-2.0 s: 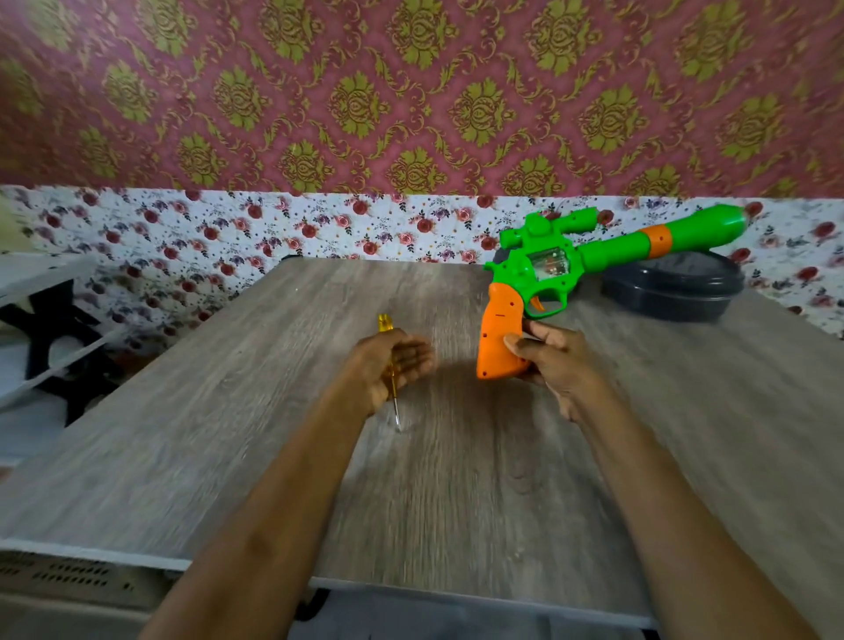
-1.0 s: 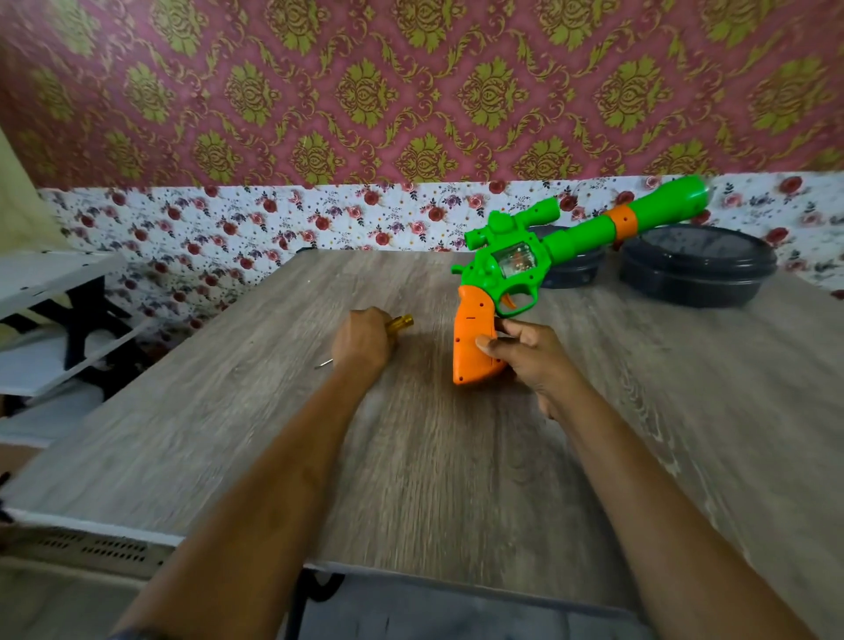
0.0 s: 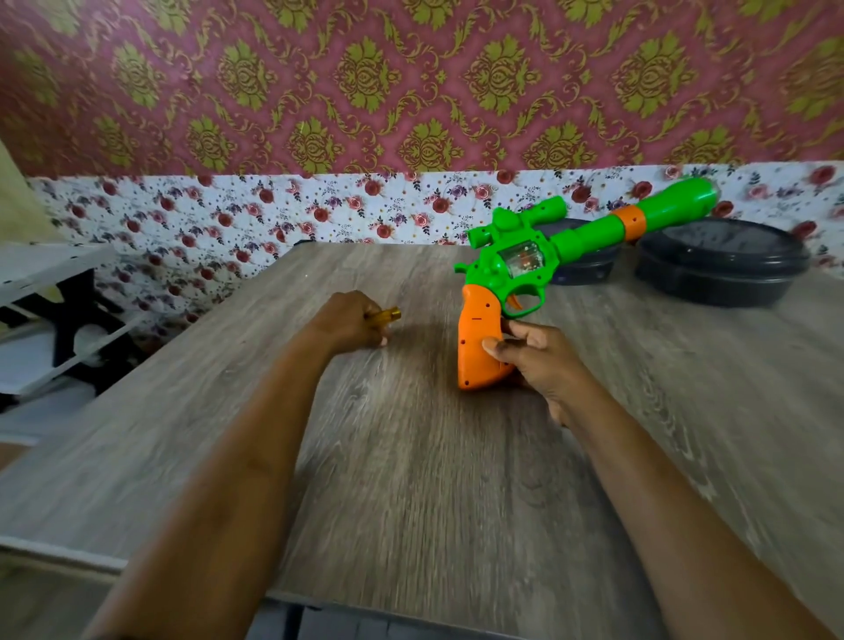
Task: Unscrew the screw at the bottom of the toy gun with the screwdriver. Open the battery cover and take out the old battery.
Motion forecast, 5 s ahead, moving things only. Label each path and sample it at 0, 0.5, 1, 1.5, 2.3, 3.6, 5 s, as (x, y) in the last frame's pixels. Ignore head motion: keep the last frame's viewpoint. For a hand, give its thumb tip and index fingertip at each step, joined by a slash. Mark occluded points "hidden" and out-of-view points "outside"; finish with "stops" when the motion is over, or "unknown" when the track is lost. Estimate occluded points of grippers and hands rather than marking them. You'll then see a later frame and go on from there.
green and orange toy gun: (530, 257) (532, 258) (510, 252) (514, 257) (517, 244) (557, 250) (559, 255)
yellow screwdriver: (378, 318) (364, 295) (301, 295) (320, 326) (319, 331) (319, 331) (469, 285)
orange battery cover: (480, 348) (480, 347) (470, 352) (472, 351) (472, 342) (432, 340) hidden
left hand: (385, 340)/(376, 337) (382, 297)/(377, 299) (305, 294)/(306, 269) (315, 334)/(314, 323) (470, 349)/(466, 318) (416, 347)/(438, 329) (449, 263)/(445, 244)
right hand: (481, 343)/(476, 321) (481, 340)/(479, 322) (468, 346)/(466, 322) (471, 345)/(470, 322) (471, 339)/(466, 314) (510, 319)/(502, 314) (514, 319)/(502, 315)

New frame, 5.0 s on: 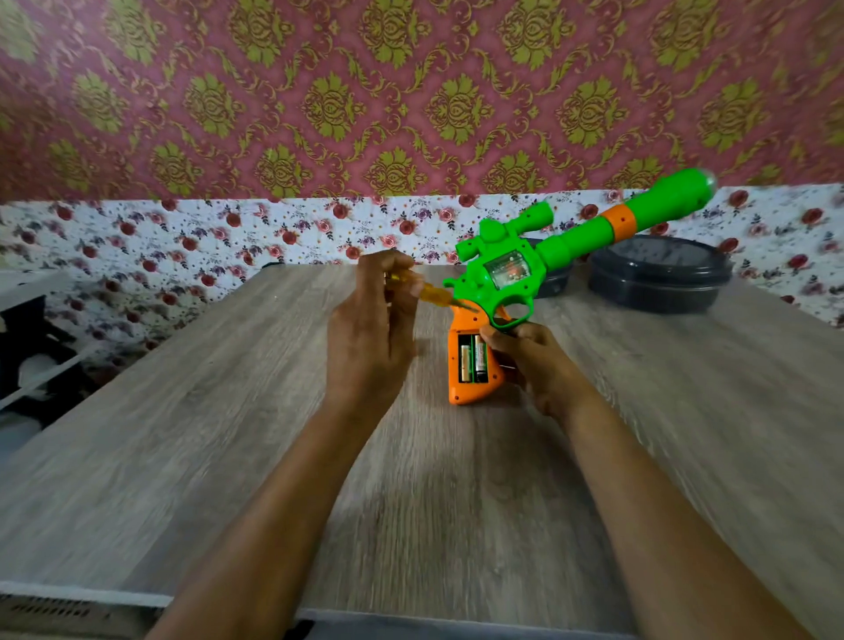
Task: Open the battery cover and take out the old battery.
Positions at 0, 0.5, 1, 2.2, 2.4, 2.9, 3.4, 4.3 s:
green and orange toy gun: (516, 268) (516, 271) (529, 278) (521, 275) (523, 278) (527, 279) (519, 292) (498, 281)
yellow screwdriver: (433, 293) (451, 320) (460, 335) (443, 331) (453, 333) (469, 356) (463, 357) (453, 358)
left hand: (414, 274)/(409, 256) (456, 304)/(443, 292) (482, 339)/(464, 320) (439, 311)/(444, 279) (452, 317)/(458, 290) (483, 364)/(492, 354) (474, 370)/(484, 368) (481, 377)/(443, 377)
right hand: (478, 329)/(467, 325) (476, 331)/(471, 334) (486, 335)/(483, 339) (481, 333)/(476, 334) (482, 334)/(475, 332) (490, 338)/(486, 340) (479, 337)/(478, 341) (463, 337)/(468, 347)

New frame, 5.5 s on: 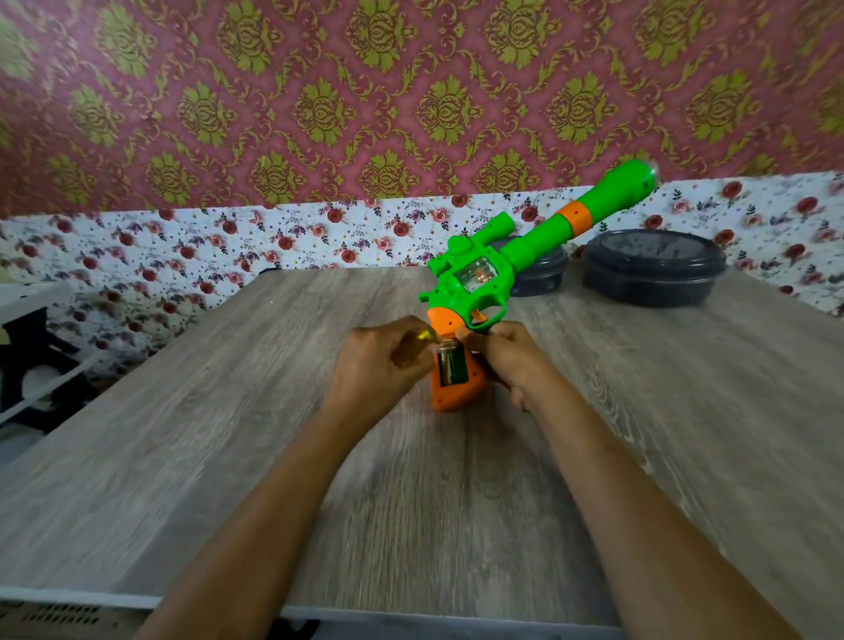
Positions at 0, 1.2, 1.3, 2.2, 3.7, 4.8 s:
green and orange toy gun: (485, 272) (501, 271) (501, 272) (496, 260) (477, 255) (492, 247)
yellow screwdriver: (427, 337) (388, 307) (391, 310) (401, 320) (413, 352) (379, 333)
left hand: (435, 346)/(433, 338) (382, 298)/(371, 275) (389, 298)/(366, 261) (408, 311)/(394, 296) (441, 353)/(430, 337) (387, 346)/(388, 349)
right hand: (453, 332)/(467, 345) (462, 329)/(454, 326) (463, 329)/(456, 333) (461, 323)/(454, 320) (446, 323)/(438, 316) (460, 317)/(453, 308)

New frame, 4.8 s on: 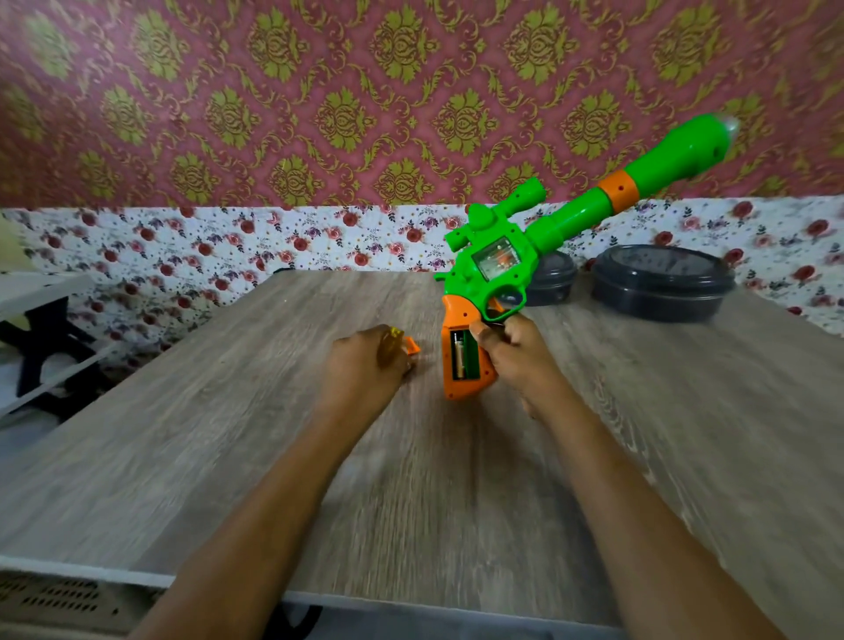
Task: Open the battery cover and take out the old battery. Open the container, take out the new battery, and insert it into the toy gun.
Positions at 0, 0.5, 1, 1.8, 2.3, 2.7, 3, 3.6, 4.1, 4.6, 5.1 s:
green and orange toy gun: (505, 256) (429, 252) (420, 256) (509, 258) (497, 265) (493, 271) (495, 273) (510, 334) (517, 380) (511, 377) (515, 365)
yellow screwdriver: (394, 334) (386, 414) (379, 417) (393, 355) (309, 314) (305, 351) (301, 346) (295, 359) stops
AA battery: (459, 359) hidden hidden (421, 375) stops
left hand: (400, 347)/(400, 350) (430, 377)/(455, 353) (420, 378)/(439, 369) (409, 351)/(403, 347) (316, 307)/(321, 294) (290, 359)/(286, 346) (302, 349)/(289, 336) (450, 388)/(448, 342) (462, 430)/(456, 390) (480, 377)/(479, 350) (668, 326)/(662, 277)
right hand: (471, 322)/(464, 313) (436, 323)/(449, 291) (447, 324)/(454, 289) (481, 326)/(481, 318) (470, 330)/(465, 324) (464, 334)/(459, 331) (464, 332)/(458, 331) (476, 385)/(474, 384) (492, 420)/(506, 430) (602, 388)/(614, 386) (767, 403)/(793, 398)

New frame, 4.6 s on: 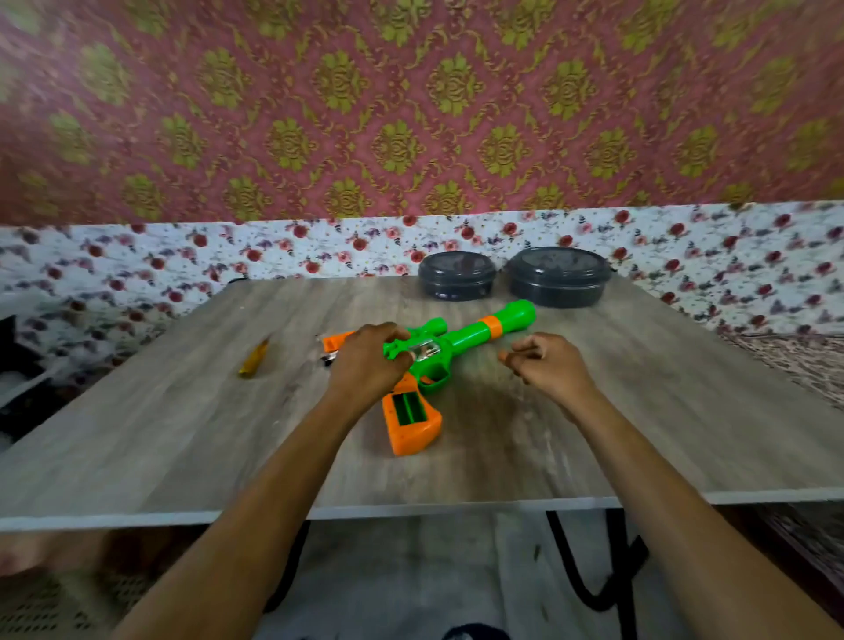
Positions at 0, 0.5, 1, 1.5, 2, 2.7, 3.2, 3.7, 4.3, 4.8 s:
large round translucent container: (557, 288) (557, 288) (571, 292) (650, 372) (670, 422) (665, 419) (644, 387) (625, 396) (633, 396) (666, 385)
large dark round lid: (558, 261) (558, 261) (574, 263) (660, 320) (689, 367) (698, 361) (682, 272) (605, 294) (608, 304) (593, 308)
left hand: (407, 353)/(407, 333) (553, 309)/(550, 272) (550, 299)/(565, 265) (621, 350)/(649, 330) (624, 428)/(665, 364) (661, 407)/(700, 372) (664, 281)/(663, 251) (586, 285)/(573, 268) (583, 315)/(575, 319) (418, 282)/(412, 295)
right hand: (497, 355)/(508, 354) (616, 359)/(638, 356) (615, 354)/(645, 336) (668, 405)/(729, 369) (669, 459)/(777, 391) (683, 444)/(788, 376) (704, 412)/(801, 369) (741, 366)/(757, 349) (752, 363)/(765, 344) (487, 303)/(484, 290)

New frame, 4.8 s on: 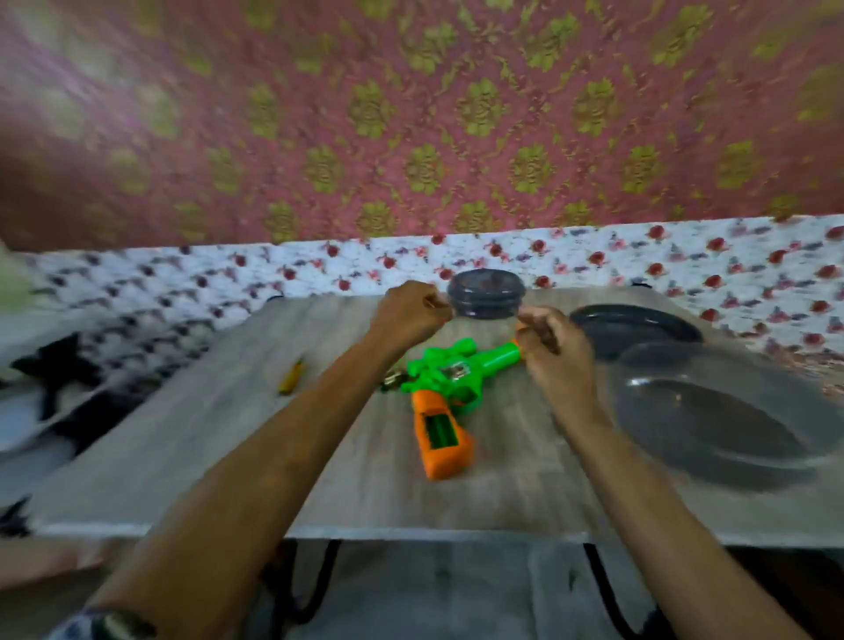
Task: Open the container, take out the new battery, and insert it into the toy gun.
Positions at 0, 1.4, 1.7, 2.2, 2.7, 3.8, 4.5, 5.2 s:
AA battery: hidden (358, 380) (353, 385) (382, 358) (415, 327) hidden hidden hidden
AA battery: hidden (368, 385) (364, 390) (366, 392) (440, 331) hidden hidden hidden
AA battery: (393, 380) (380, 383) (371, 374) (383, 371) (481, 331) hidden hidden hidden
large round translucent container: (719, 413) (719, 413) (719, 413) (719, 413) (719, 413) (671, 414) (665, 421) (675, 436)
large dark round lid: (633, 330) (633, 330) (633, 330) (633, 330) (633, 330) (646, 327) (645, 314) (658, 356)
left hand: (448, 306)/(442, 318) (360, 395)/(351, 379) (355, 401)/(353, 381) (360, 400)/(356, 383) (426, 341)/(424, 332) (631, 329)/(633, 333) (621, 314)/(624, 307) (588, 330)/(602, 329)
right hand: (517, 328)/(514, 315) (388, 379)/(386, 366) (377, 378)/(374, 367) (387, 374)/(383, 365) (484, 341)/(483, 329) (774, 379)/(795, 356) (808, 384)/(792, 370) (824, 376)/(790, 381)

